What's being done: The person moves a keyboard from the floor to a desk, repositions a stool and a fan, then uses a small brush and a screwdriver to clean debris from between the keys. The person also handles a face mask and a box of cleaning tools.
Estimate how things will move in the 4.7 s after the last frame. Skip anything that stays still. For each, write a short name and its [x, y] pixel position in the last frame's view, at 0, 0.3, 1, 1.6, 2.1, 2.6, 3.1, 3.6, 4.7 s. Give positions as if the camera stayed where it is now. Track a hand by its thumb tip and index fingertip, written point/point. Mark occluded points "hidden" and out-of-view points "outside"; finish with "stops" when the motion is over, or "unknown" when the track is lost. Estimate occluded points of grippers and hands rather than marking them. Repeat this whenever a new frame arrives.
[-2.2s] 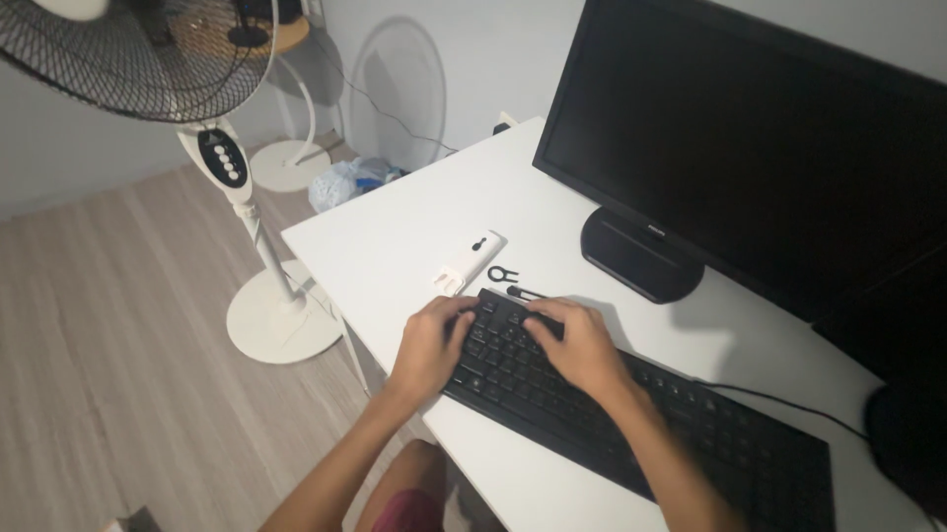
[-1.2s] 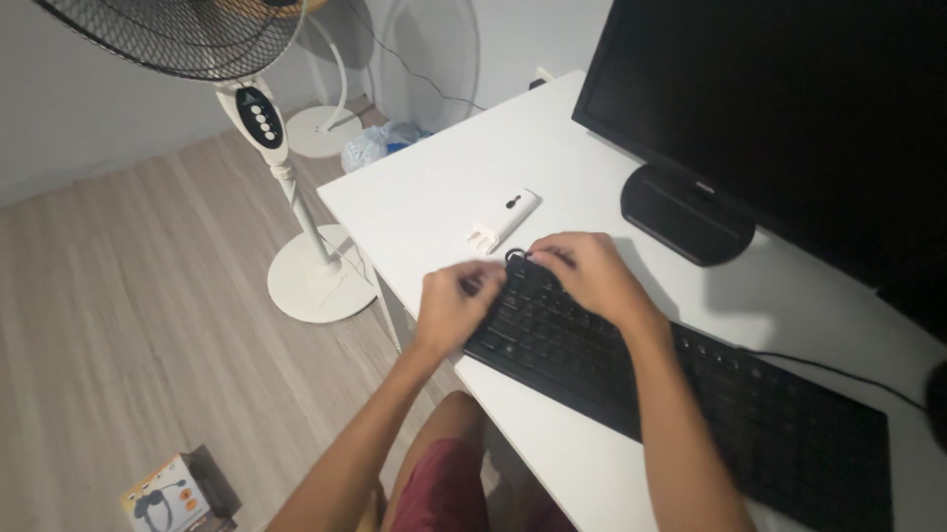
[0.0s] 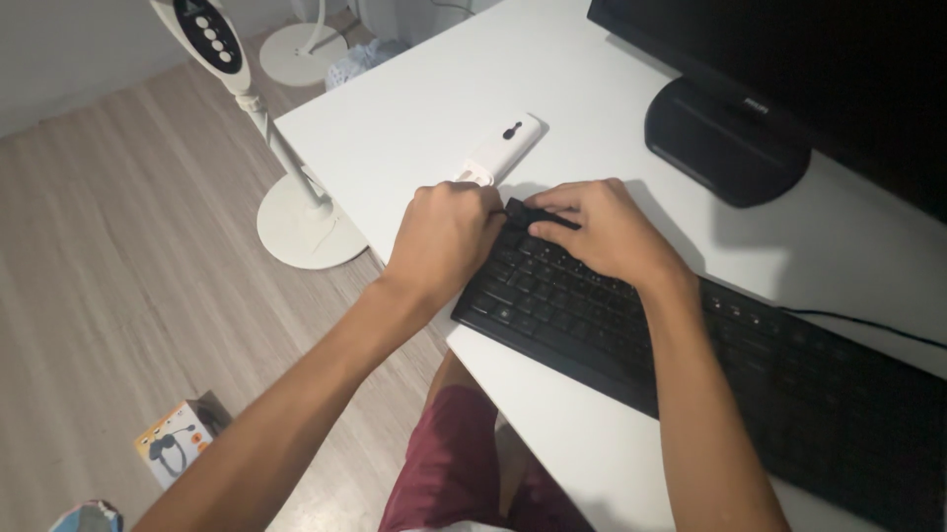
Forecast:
black ring keycap puller: [503, 213] [507, 220] [507, 230] [508, 237] [505, 234] [504, 224] [536, 190] [547, 182] hidden
black keycap: [516, 217] [516, 217] [516, 217] [516, 217] [516, 217] [515, 220] [556, 208] [553, 181] [553, 181]
white cleaning brush: [502, 149] [502, 149] [502, 149] [502, 149] [502, 149] [502, 149] [502, 149] [502, 149] [513, 169]
left hand: [502, 219]/[489, 221] [496, 225]/[490, 223] [502, 233]/[496, 231] [496, 242]/[492, 240] [499, 239]/[494, 240] [500, 231]/[496, 231] [529, 181]/[518, 185] [528, 180]/[502, 189] [511, 205]/[516, 147]
right hand: [534, 233]/[526, 201] [540, 232]/[530, 209] [540, 240]/[535, 216] [539, 247]/[537, 221] [537, 245]/[534, 222] [542, 214]/[538, 201] [572, 212]/[577, 196] [587, 209]/[585, 184] [533, 195]/[572, 140]

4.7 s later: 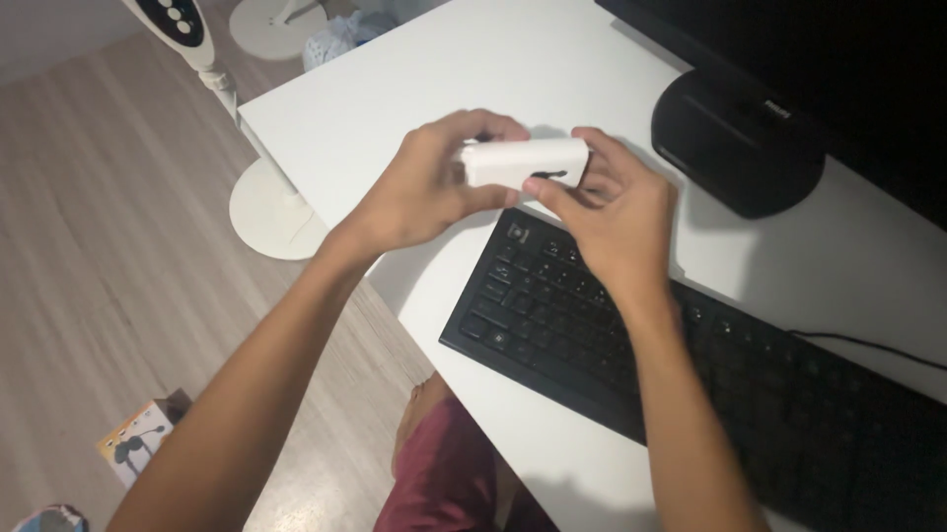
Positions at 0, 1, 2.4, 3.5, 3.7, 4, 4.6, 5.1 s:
white cleaning brush: [524, 163] [509, 181] [510, 163] [518, 171] [523, 157] [552, 169] [541, 156] [536, 161]
left hand: [513, 199]/[517, 136] [507, 203]/[490, 163] [534, 190]/[509, 139] [545, 195]/[518, 175] [551, 171]/[519, 176] [553, 199]/[535, 161] [551, 203]/[522, 183] [523, 210]/[486, 188]
right hand: [534, 188]/[575, 128] [544, 193]/[560, 152] [555, 277]/[570, 244] [559, 279]/[579, 255] [569, 281]/[581, 252] [568, 284]/[577, 259] [570, 287]/[584, 257] [563, 286]/[569, 262]

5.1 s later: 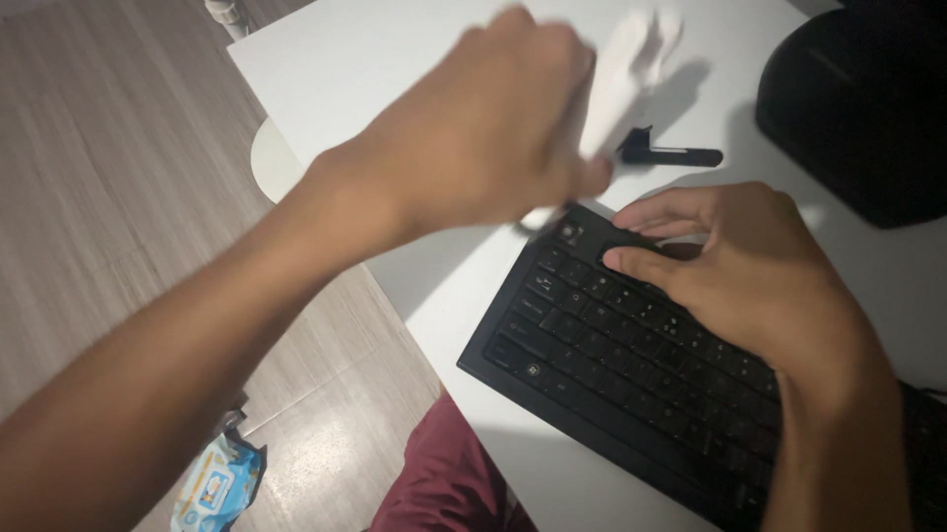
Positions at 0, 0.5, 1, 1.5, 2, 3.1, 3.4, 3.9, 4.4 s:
white cleaning brush: [607, 112] [613, 122] [514, 64] [513, 94] [545, 137] [559, 128] stops
black cleaning pen with white tip: [673, 155] [673, 155] [673, 155] [673, 155] [662, 183] [624, 206] [633, 211] [634, 212] [623, 210]
left hand: [576, 176]/[531, 148] [603, 181]/[549, 138] [535, 64]/[513, 75] [536, 76]/[506, 123] [541, 148]/[482, 119] [561, 227]/[548, 218] [575, 225]/[556, 213] [557, 227]/[551, 201] [558, 231]/[557, 195]
right hand: [613, 268]/[619, 239] [610, 264]/[629, 229] [662, 235]/[663, 214] [678, 174]/[677, 139] [674, 238]/[682, 210] [619, 233]/[629, 199] [622, 231]/[632, 196] [626, 235]/[642, 191] [629, 228]/[641, 188]

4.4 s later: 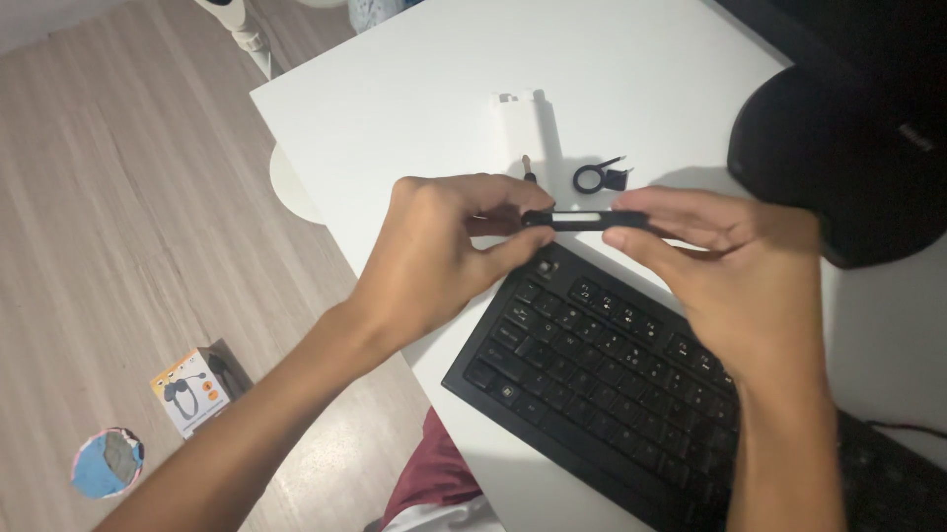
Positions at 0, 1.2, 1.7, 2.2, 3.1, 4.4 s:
black cleaning pen with white tip: [584, 220] [577, 220] [501, 143] [491, 241] [505, 249] [513, 246]
left hand: [542, 237]/[543, 202] [525, 236]/[531, 232] [477, 137]/[503, 115] [515, 246]/[529, 235] [526, 258]/[532, 240] [541, 244]/[512, 233]
right hand: [614, 236]/[628, 197] [611, 236]/[619, 205] [560, 270]/[561, 249] [589, 274]/[580, 251] [579, 281]/[588, 237] [600, 269]/[603, 245]

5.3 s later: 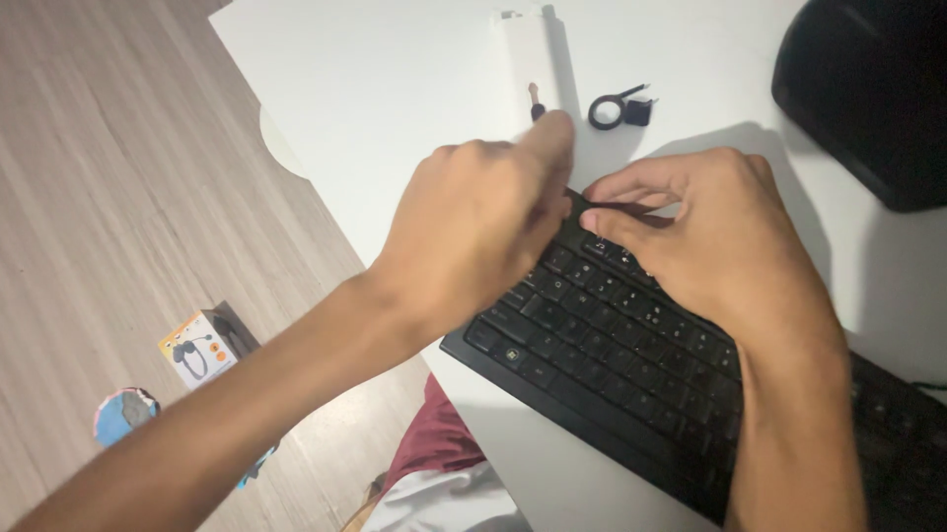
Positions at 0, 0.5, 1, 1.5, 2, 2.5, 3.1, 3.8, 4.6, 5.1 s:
black cleaning pen with white tip: hidden hidden hidden [545, 212] [523, 219] [526, 229] hidden hidden [571, 200] [537, 200]
left hand: [563, 205]/[543, 179] [526, 192]/[554, 142] [551, 193]/[577, 174] [545, 226]/[507, 187] [528, 241]/[514, 211] [541, 226]/[526, 212] [545, 209]/[541, 186] [567, 209]/[593, 196] [564, 223]/[585, 177] [535, 232]/[515, 192]
right hand: [593, 221]/[594, 195] [588, 224]/[593, 196] [587, 225]/[594, 194] [584, 232]/[585, 211] [584, 234]/[588, 209] [585, 235]/[589, 211] [586, 234]/[590, 212] [577, 233]/[592, 201] [583, 239]/[590, 214] [587, 234]/[593, 215]

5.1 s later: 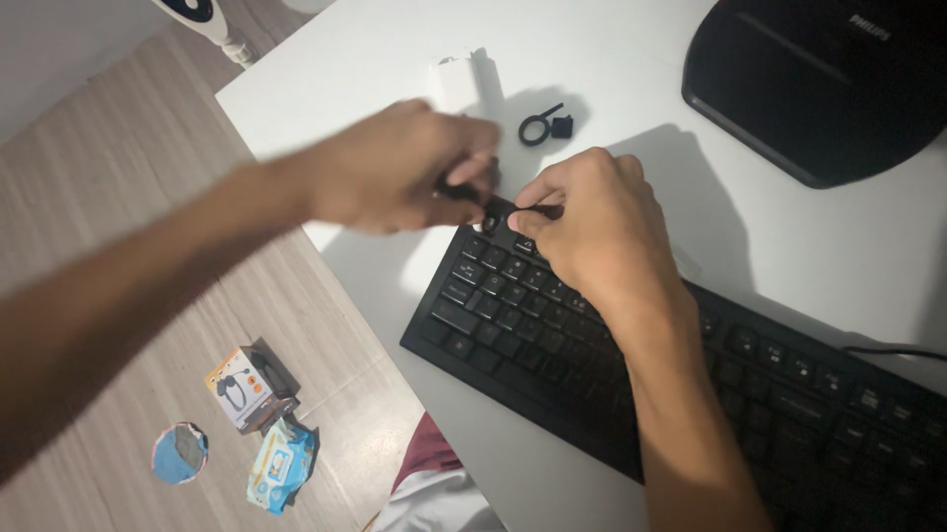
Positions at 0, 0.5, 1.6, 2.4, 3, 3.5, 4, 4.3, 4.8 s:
left hand: [467, 224]/[437, 188] [466, 192]/[405, 194] [473, 209]/[460, 187] [459, 201]/[439, 187] [479, 213]/[448, 215] [482, 225]/[473, 213] [470, 203]/[462, 196] [470, 216]/[478, 196] [476, 212]/[456, 215]

